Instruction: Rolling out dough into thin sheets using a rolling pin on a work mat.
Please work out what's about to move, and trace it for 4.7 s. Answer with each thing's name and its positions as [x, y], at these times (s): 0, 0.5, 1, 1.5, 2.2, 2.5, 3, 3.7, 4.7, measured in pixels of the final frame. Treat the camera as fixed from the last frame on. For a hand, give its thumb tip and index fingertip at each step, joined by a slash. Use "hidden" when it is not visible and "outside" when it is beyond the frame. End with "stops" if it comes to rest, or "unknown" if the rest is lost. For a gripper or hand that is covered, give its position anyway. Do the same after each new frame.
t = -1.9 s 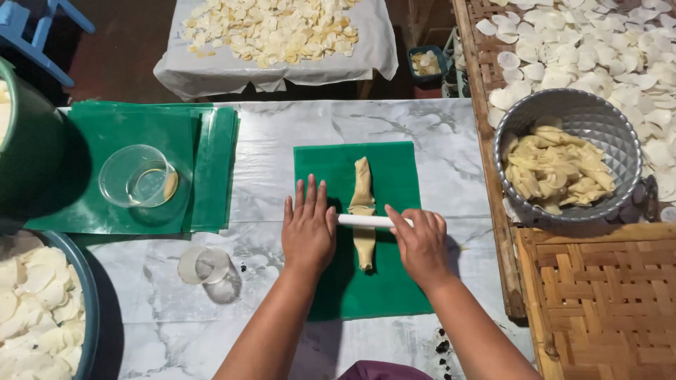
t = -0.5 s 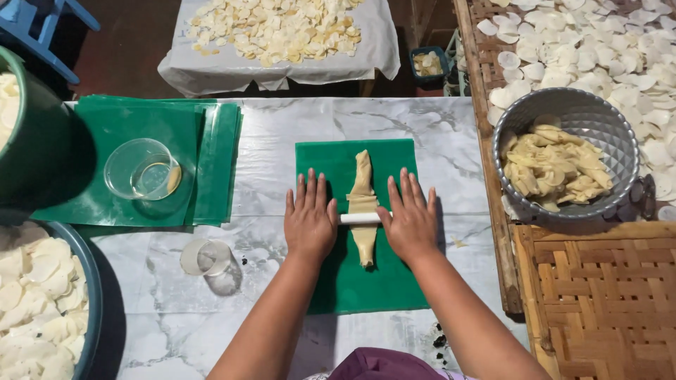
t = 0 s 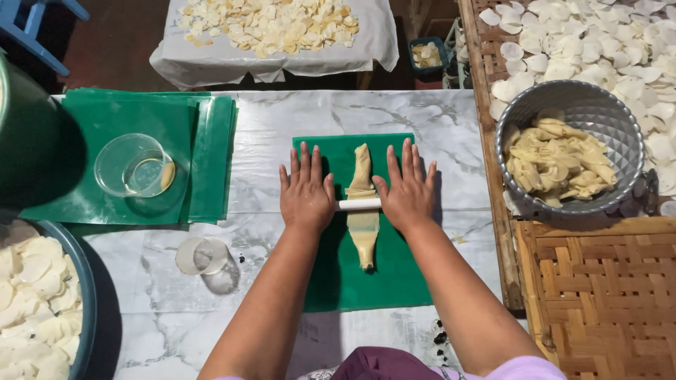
white rolling pin: [359, 204] [365, 239] [359, 231] [358, 202] [360, 211] [361, 197] [363, 214] [367, 234] [363, 226]
left hand: [333, 176]/[317, 149] [332, 229]/[323, 203] [334, 212]/[320, 185] [326, 157]/[309, 131] [333, 191]/[321, 165] [333, 155]/[315, 129] [368, 280]/[370, 256] [342, 224]/[337, 194] [334, 202]/[323, 174]
right hand: [373, 178]/[389, 148] [384, 250]/[389, 220] [375, 224]/[389, 193] [370, 161]/[389, 130] [376, 197]/[391, 166] [377, 159]/[396, 128] [405, 237]/[405, 224] [389, 244]/[393, 214] [379, 212]/[393, 182]

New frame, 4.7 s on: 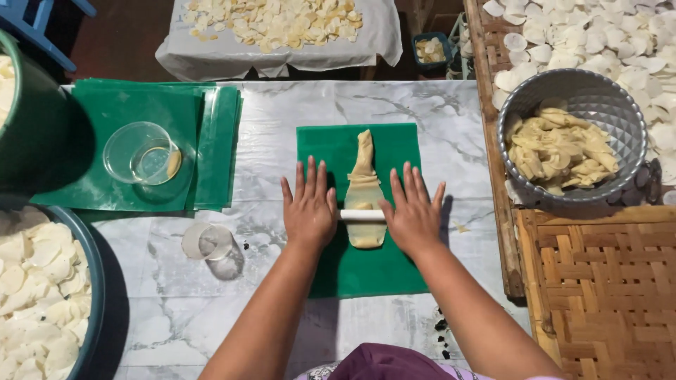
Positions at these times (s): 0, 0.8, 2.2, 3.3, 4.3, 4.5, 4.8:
white rolling pin: [362, 215] [362, 218] [367, 244] [360, 209] [365, 195] [365, 205] [362, 210]
long piece of dough: [364, 194] [360, 194] [369, 199] [364, 204] [366, 211] [366, 216] [366, 219]
left hand: [334, 191]/[323, 164] [329, 205]/[315, 182] [338, 226]/[329, 199] [324, 158]/[308, 129] [325, 198]/[328, 184] [324, 213]/[327, 192] [317, 215]/[323, 200]
right hand: [379, 201]/[392, 171] [379, 214]/[393, 182] [387, 233]/[396, 203] [378, 158]/[393, 133] [404, 206]/[396, 185] [400, 221]/[399, 191] [405, 217]/[395, 200]

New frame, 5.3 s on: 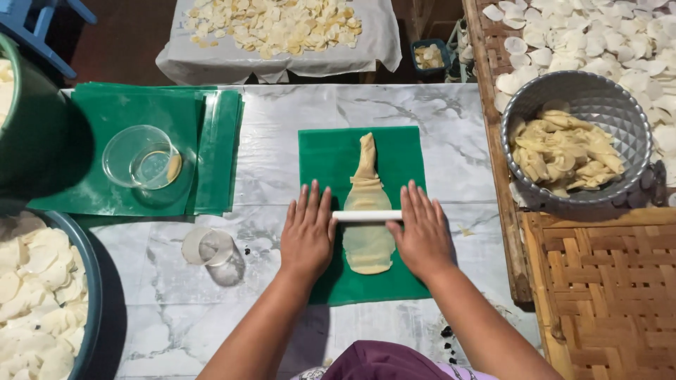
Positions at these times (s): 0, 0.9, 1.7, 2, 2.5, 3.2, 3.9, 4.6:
white rolling pin: [365, 215] [364, 220] [365, 236] [367, 236] [362, 262] [358, 263] [365, 221] [348, 219]
left hand: [336, 218]/[328, 189] [334, 216]/[325, 193] [334, 236]/[322, 208] [334, 235]/[325, 207] [334, 252]/[324, 224] [327, 258]/[316, 232] [340, 213]/[329, 186] [359, 223]/[345, 212]
right hand: [387, 224]/[403, 189] [389, 215]/[402, 189] [390, 236]/[404, 204] [391, 232]/[404, 202] [384, 252]/[390, 223] [378, 261]/[388, 227] [386, 209]/[401, 178] [364, 146]/[375, 136]

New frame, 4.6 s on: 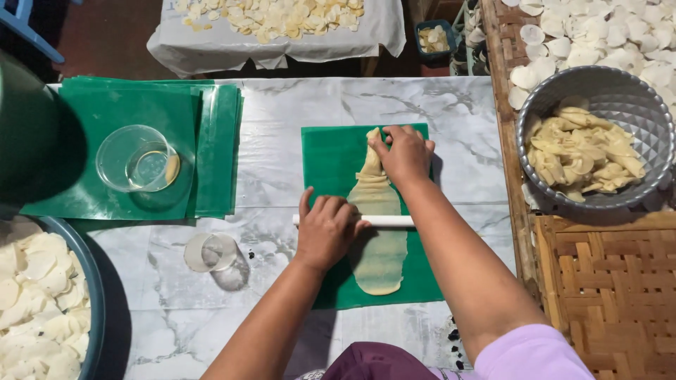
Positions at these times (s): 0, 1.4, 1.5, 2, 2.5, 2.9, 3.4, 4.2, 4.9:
white rolling pin: [356, 221] [351, 203] [351, 198] [350, 207] [363, 189] [359, 182] [360, 186] [376, 202] [375, 191]
left hand: [367, 224]/[353, 213] [356, 193]/[344, 162] [354, 172]/[337, 142] [347, 200]/[338, 171] [353, 166]/[333, 134] [354, 160]/[337, 136] [349, 158]/[335, 132] [342, 200]/[328, 171] [342, 177]/[326, 150]
right hand: [372, 144]/[384, 134] [383, 200]/[403, 166] [381, 178]/[400, 146] [381, 211]/[397, 175] [408, 198]/[402, 179] [400, 183]/[398, 163] [391, 177]/[406, 151] [393, 213]/[407, 181] [390, 186]/[400, 156]

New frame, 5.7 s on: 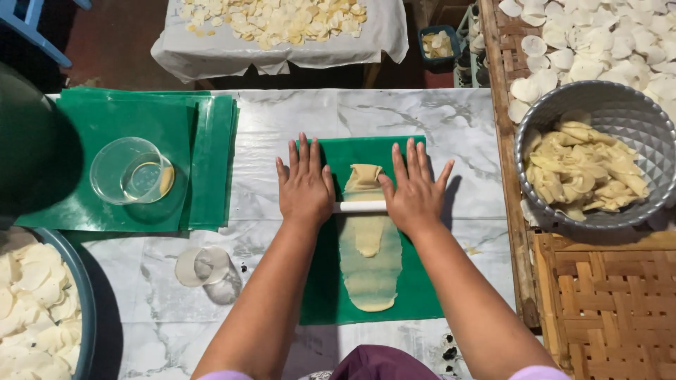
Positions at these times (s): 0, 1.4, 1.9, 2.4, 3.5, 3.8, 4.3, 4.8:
white rolling pin: [367, 206] [365, 237] [364, 251] [367, 280] [365, 213] [364, 190] [385, 228] [367, 183]
long piece of dough: [370, 239] [365, 224] [364, 221] [364, 222] [366, 241] [366, 236] [364, 227] [366, 241]
left hand: [329, 168]/[316, 141] [327, 211]/[315, 182] [321, 229]/[311, 194] [332, 286]/[323, 250] [326, 185]/[314, 157] [323, 137]/[305, 112] [329, 232]/[319, 199] [320, 124]/[301, 99]
right hand: [378, 177]/[394, 147] [381, 215]/[396, 184] [390, 232]/[404, 202] [391, 294]/[399, 259] [378, 200]/[398, 166] [378, 143]/[401, 113] [382, 248]/[403, 209] [377, 128]/[400, 100]

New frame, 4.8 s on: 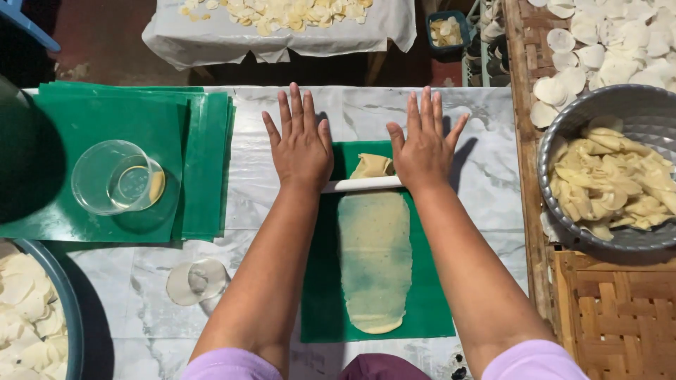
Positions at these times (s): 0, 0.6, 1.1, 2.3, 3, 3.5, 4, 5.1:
white rolling pin: [375, 183] [378, 216] [370, 156] [367, 169] [364, 168] [367, 184] [367, 162] [372, 163]
long piece of dough: [374, 244] [374, 234] [377, 238] [377, 237] [378, 236] [376, 227] [380, 230] [377, 236]
left hand: [327, 121]/[306, 94] [340, 219]/[329, 185] [342, 142]/[335, 114] [341, 147]/[329, 120] [339, 146]/[326, 118] [342, 185]/[332, 154] [342, 132]/[328, 104] [358, 165]/[354, 138]
right hand: [386, 125]/[411, 96] [402, 224]/[404, 199] [400, 163]/[395, 148] [389, 157]/[405, 128] [383, 156]/[402, 121] [384, 203]/[410, 163] [384, 151]/[410, 120] [393, 156]/[412, 130]

